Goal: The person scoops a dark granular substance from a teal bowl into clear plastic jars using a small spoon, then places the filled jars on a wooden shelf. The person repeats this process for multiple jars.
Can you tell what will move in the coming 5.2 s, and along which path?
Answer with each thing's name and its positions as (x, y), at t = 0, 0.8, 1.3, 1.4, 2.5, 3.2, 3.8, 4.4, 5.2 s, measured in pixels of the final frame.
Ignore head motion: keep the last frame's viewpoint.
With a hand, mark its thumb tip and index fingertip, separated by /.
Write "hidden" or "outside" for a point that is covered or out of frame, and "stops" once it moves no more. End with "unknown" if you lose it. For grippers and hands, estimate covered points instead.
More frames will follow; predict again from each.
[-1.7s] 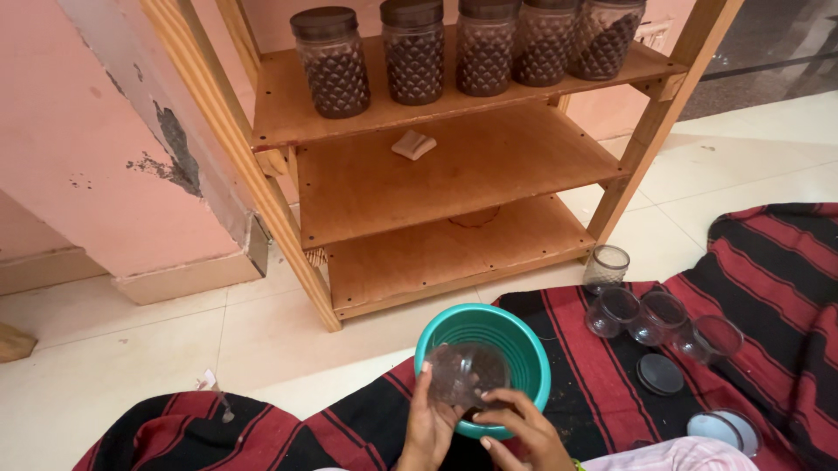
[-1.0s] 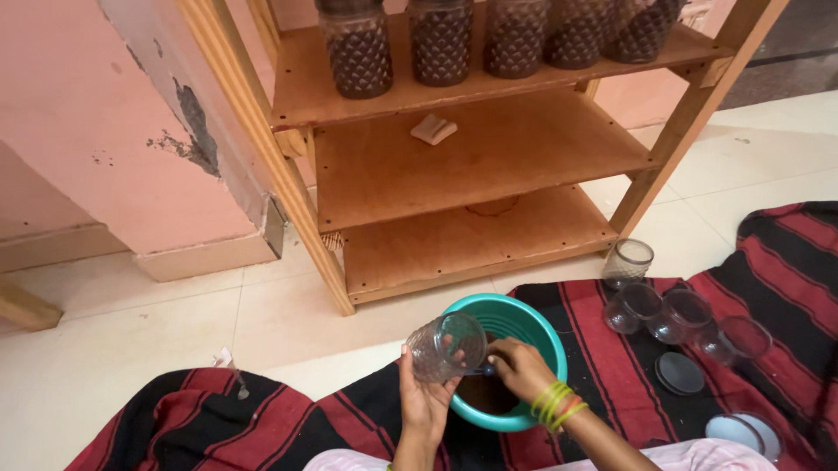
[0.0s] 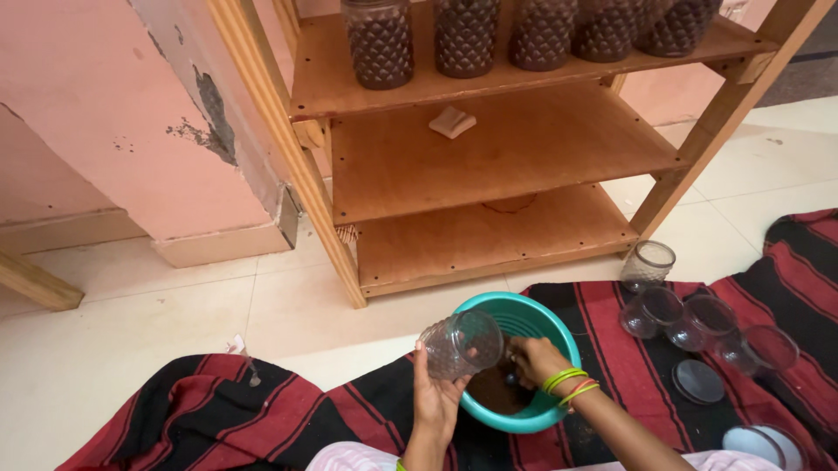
clear quilted plastic jar: (461, 345) (466, 345) (466, 343) (469, 343) (454, 341) (476, 337) (464, 336) (470, 342) (444, 332)
small grey spoon: (512, 377) hidden hidden hidden (512, 365) (503, 317) (524, 311) (500, 374) (521, 347)
left hand: (417, 346)/(448, 333) (422, 345)/(453, 332) (423, 344)/(452, 332) (423, 344)/(452, 332) (416, 344)/(426, 326) (434, 343)/(462, 328) (419, 343)/(450, 330) (423, 344)/(453, 333) (410, 341)/(415, 325)
right hand: (517, 355)/(511, 357) (492, 344)/(493, 341) (517, 356)/(509, 351) (515, 351)/(512, 348) (521, 363)/(510, 361) (528, 318)/(513, 305) (553, 315)/(540, 304) (511, 381)/(499, 374) (533, 339)/(523, 339)

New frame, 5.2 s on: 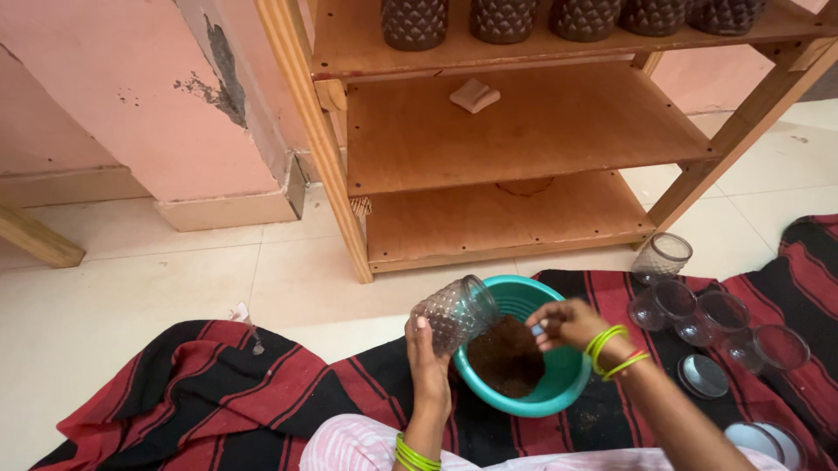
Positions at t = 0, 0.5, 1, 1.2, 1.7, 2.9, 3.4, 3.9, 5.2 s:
clear quilted plastic jar: (454, 314) (488, 320) (479, 321) (474, 321) (472, 324) (466, 319) (479, 324) (461, 320) (465, 320)
small grey spoon: (529, 332) (519, 301) (515, 300) (533, 307) hidden (548, 301) (505, 314) (515, 328) (533, 332)
left hand: (419, 322)/(423, 305) (439, 325)/(467, 314) (433, 324)/(468, 314) (429, 326)/(459, 313) (426, 326)/(456, 316) (425, 329)/(447, 313) (434, 331)/(467, 318) (416, 329)/(449, 315) (421, 326)/(449, 314)
right hand: (542, 325)/(531, 325) (546, 296)/(529, 285) (549, 311)/(534, 296) (559, 312)/(545, 299) (529, 368)/(528, 358) (575, 293)/(559, 289) (550, 340)/(521, 315) (533, 325)/(521, 315) (546, 324)/(535, 325)

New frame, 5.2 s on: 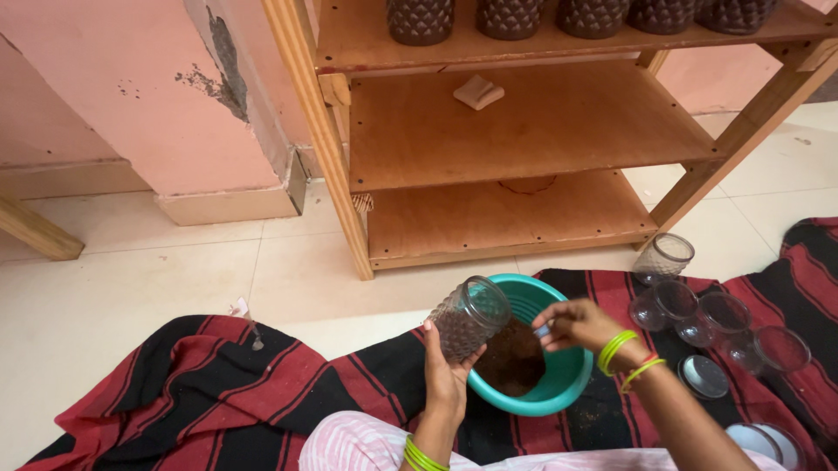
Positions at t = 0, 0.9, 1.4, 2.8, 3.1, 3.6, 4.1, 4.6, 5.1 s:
clear quilted plastic jar: (467, 319) (481, 320) (471, 320) (482, 318) (476, 319) (467, 320) (466, 320) (460, 315) (489, 324)
small grey spoon: (536, 332) (518, 303) hidden (505, 302) (514, 299) (508, 338) (504, 362) (539, 328) (516, 305)
left hand: (424, 325)/(452, 313) (433, 323)/(466, 310) (425, 326)/(455, 313) (436, 325)/(466, 311) (429, 326)/(464, 313) (421, 329)/(467, 320) (418, 331)/(457, 318) (419, 326)/(438, 308) (442, 329)/(480, 317)
right hand: (549, 324)/(537, 325) (549, 310)/(538, 298) (519, 357)/(506, 347) (548, 304)/(524, 288) (553, 307)/(533, 293) (539, 359)/(538, 351) (512, 358)/(498, 359) (552, 320)/(540, 319) (549, 302)/(530, 287)

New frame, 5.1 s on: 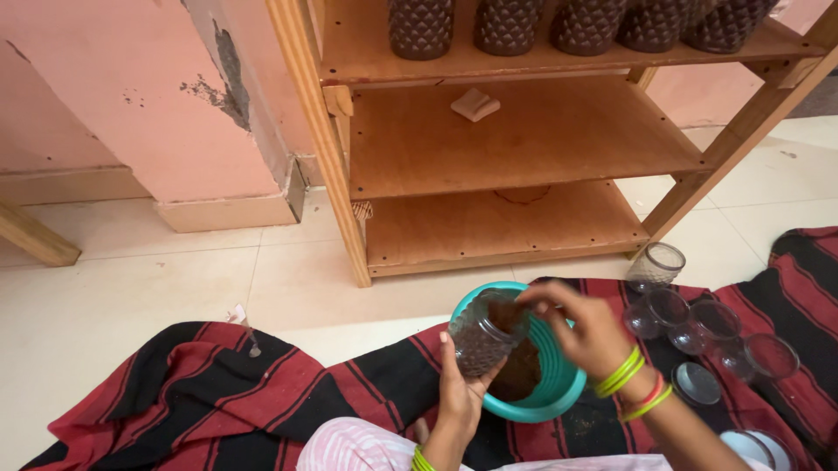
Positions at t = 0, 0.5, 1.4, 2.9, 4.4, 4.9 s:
clear quilted plastic jar: (486, 332) (477, 335) (463, 327) (474, 331) (459, 324) (479, 333)
small grey spoon: (512, 313) (536, 302) hidden (491, 311) (530, 331) (497, 316)
left hand: (440, 337)/(477, 325) (436, 338)/(486, 329) (417, 334)/(447, 322) (431, 335)/(476, 328) (416, 332)/(443, 320) (435, 337)/(470, 326)
right hand: (544, 310)/(526, 295) (572, 312)/(560, 295) (493, 361)/(484, 353) (528, 322)/(510, 309) (544, 320)/(533, 321) (533, 320)/(516, 305)

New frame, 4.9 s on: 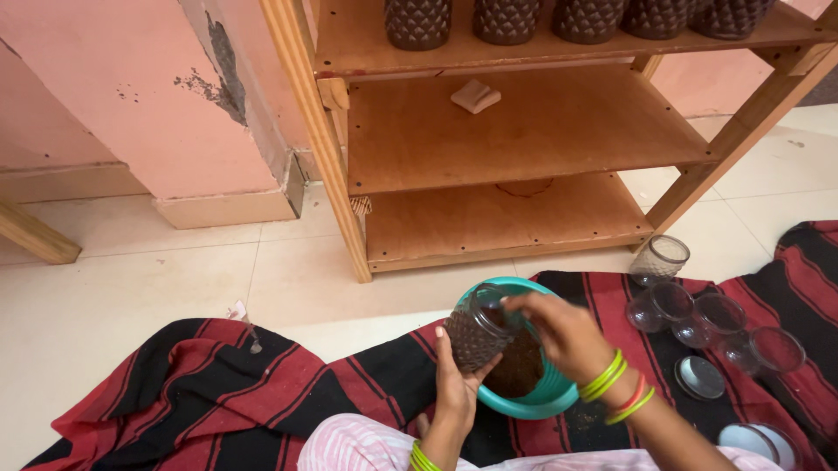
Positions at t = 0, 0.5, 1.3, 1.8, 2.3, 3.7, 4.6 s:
clear quilted plastic jar: (479, 327) (457, 322) (465, 324) (465, 322) (481, 328) (490, 329) (495, 331)
small grey spoon: (498, 310) (533, 303) (507, 371) (537, 325) (498, 310) (547, 335) (547, 335)
dark grey jar lid: (700, 377) (700, 377) (700, 377) (700, 377) (700, 377) (700, 377) (700, 358)
left hand: (435, 332)/(470, 320) (414, 332)/(464, 322) (417, 331)/(452, 318) (419, 328)/(450, 315) (434, 331)/(475, 320) (451, 320)/(482, 310) (456, 321)/(483, 312)
right hand: (534, 315)/(517, 300) (554, 302)/(544, 296) (519, 365)/(500, 360) (551, 310)/(540, 307) (536, 313)/(519, 302) (706, 351)/(717, 343) (686, 362)/(718, 345)

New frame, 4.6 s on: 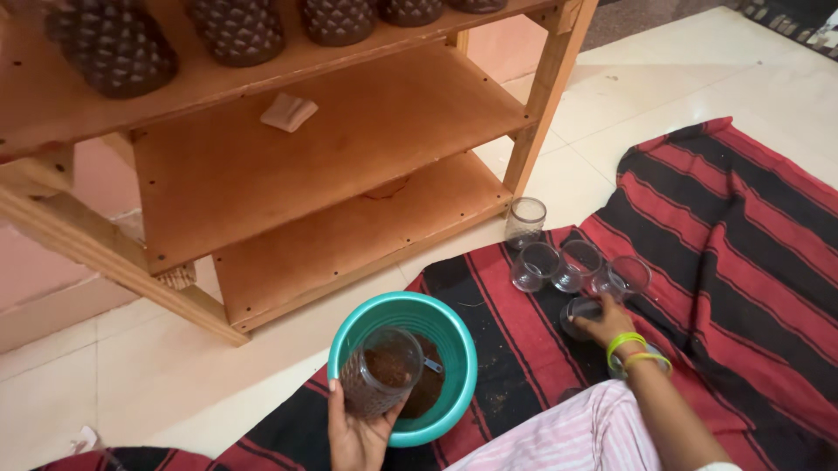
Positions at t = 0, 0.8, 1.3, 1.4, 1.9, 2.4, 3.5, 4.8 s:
clear quilted plastic jar: (380, 372) (365, 411) (356, 426) (356, 426) (357, 425) (356, 419) (358, 438) (361, 439)
dark grey jar lid: (581, 315) (401, 428) (375, 443) (375, 445) (379, 440) (379, 430) (371, 457) (375, 467)
left hand: (333, 380)/(365, 353) (309, 415)/(345, 389) (315, 414)/(343, 387) (315, 414)/(342, 387) (324, 416)/(342, 387) (328, 423)/(329, 383) (303, 435)/(336, 396) (305, 417)/(345, 390)
right hand: (573, 320)/(595, 293) (427, 447)/(414, 371) (404, 464)/(376, 387) (404, 465)/(375, 388) (407, 462)/(380, 388) (401, 445)/(388, 367) (377, 459)/(365, 404) outside/(346, 431)

